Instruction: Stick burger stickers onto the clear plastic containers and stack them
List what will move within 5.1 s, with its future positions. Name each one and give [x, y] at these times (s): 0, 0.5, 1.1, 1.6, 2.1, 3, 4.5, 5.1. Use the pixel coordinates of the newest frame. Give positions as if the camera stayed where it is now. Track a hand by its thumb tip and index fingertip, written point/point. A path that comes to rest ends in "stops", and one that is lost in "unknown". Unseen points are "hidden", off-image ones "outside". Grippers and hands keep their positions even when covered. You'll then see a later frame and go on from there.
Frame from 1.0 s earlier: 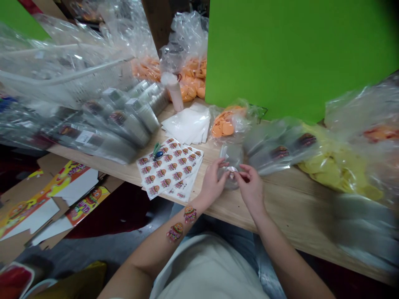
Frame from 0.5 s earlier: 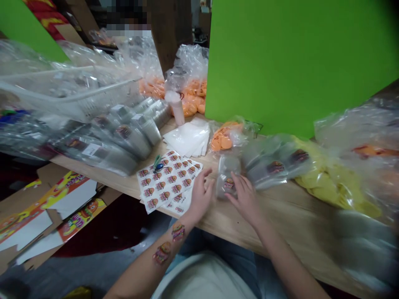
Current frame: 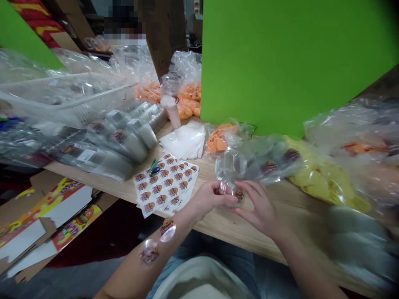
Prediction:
clear plastic clamshell container: [232, 178] [233, 182] [260, 166] [260, 165] [260, 165] [260, 165] [260, 165] hidden
clear plastic clamshell container: hidden hidden [228, 178] [228, 178] [221, 185] [219, 188] [222, 183] [253, 173]
round burger sticker: [238, 194] [238, 202] [271, 167] [271, 168] [271, 168] [271, 168] [271, 168] hidden
round burger sticker: [167, 228] [167, 228] [167, 228] [167, 228] [160, 247] [228, 195] [223, 197] hidden
left hand: [237, 201]/[231, 196] [235, 203]/[226, 199] [223, 178]/[218, 183] [221, 179]/[214, 173] [226, 186]/[228, 177] [215, 206]/[214, 182] [220, 202]/[220, 195] [231, 168]/[230, 164]
right hand: [234, 209]/[236, 185] [235, 214]/[234, 189] [273, 175]/[263, 159] [242, 195]/[240, 188] [180, 224]/[175, 211] [236, 195]/[233, 187] [224, 209]/[225, 184] [248, 188]/[243, 164]

